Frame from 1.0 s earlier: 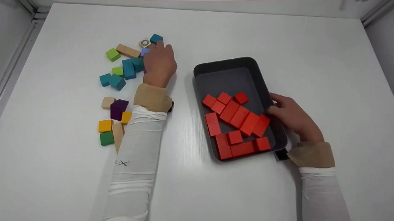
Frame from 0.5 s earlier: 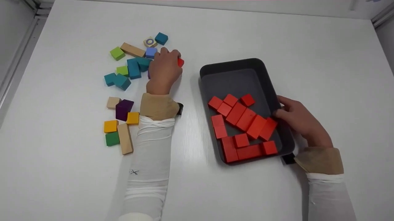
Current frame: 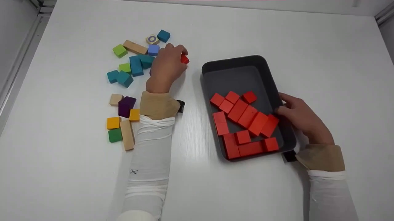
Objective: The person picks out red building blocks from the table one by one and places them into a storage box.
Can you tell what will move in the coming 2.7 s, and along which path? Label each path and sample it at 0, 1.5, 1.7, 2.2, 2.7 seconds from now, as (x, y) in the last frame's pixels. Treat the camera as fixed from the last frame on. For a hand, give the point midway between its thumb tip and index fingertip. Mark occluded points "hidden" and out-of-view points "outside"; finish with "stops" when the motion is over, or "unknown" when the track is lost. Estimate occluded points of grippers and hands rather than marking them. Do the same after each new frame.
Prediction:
left hand: (190, 62) (227, 90) (229, 91) (232, 88) unknown

